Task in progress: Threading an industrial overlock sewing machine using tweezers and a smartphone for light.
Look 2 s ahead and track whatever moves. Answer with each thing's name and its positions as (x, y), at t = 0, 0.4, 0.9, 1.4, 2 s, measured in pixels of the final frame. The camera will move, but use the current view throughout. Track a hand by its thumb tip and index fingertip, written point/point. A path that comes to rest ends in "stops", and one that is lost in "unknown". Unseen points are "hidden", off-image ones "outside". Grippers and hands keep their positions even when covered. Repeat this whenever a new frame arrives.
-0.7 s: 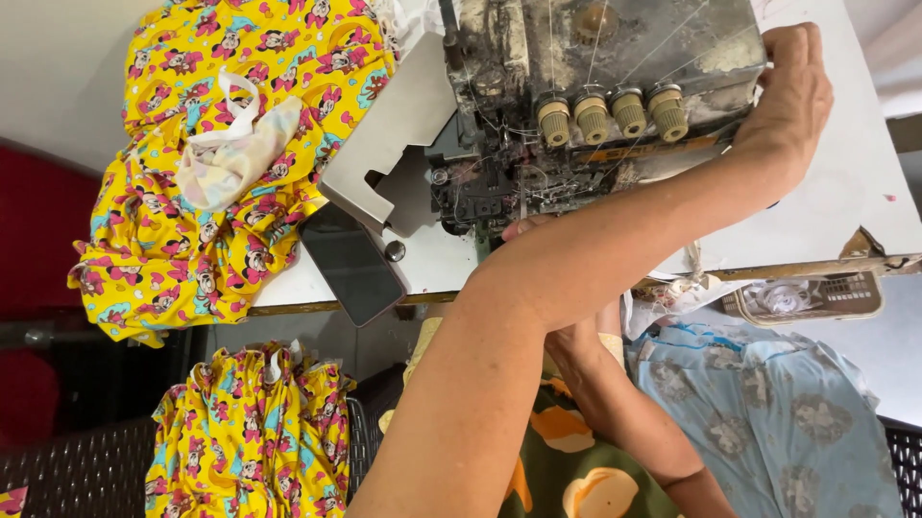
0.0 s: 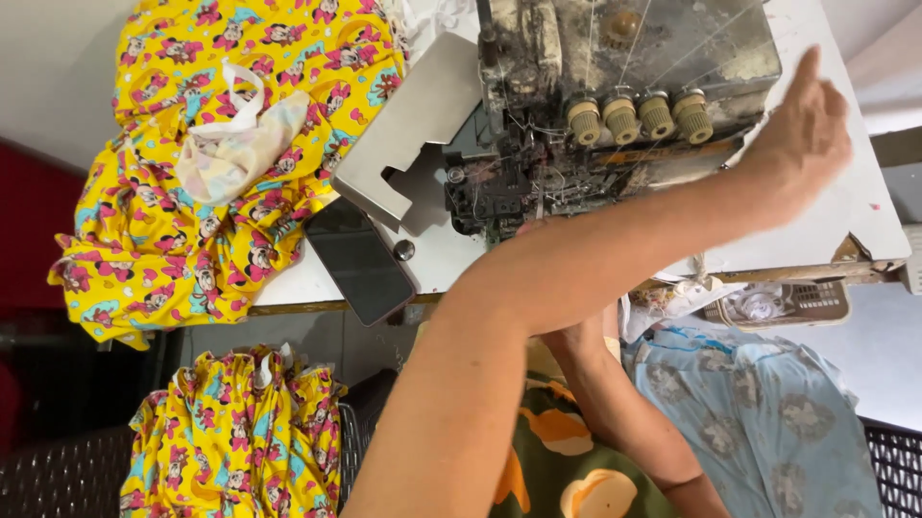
metal tweezers: (540, 211) (559, 210) (568, 225) (595, 234) (601, 231)
left hand: (794, 156)/(809, 126) (697, 315)/(696, 276) (541, 239)/(537, 236) (592, 177)/(585, 159) (603, 165)/(602, 169)
right hand: (537, 227)/(522, 235) (558, 217)/(536, 232) (573, 203)/(552, 211) (598, 221)/(575, 232) (606, 227)/(580, 244)

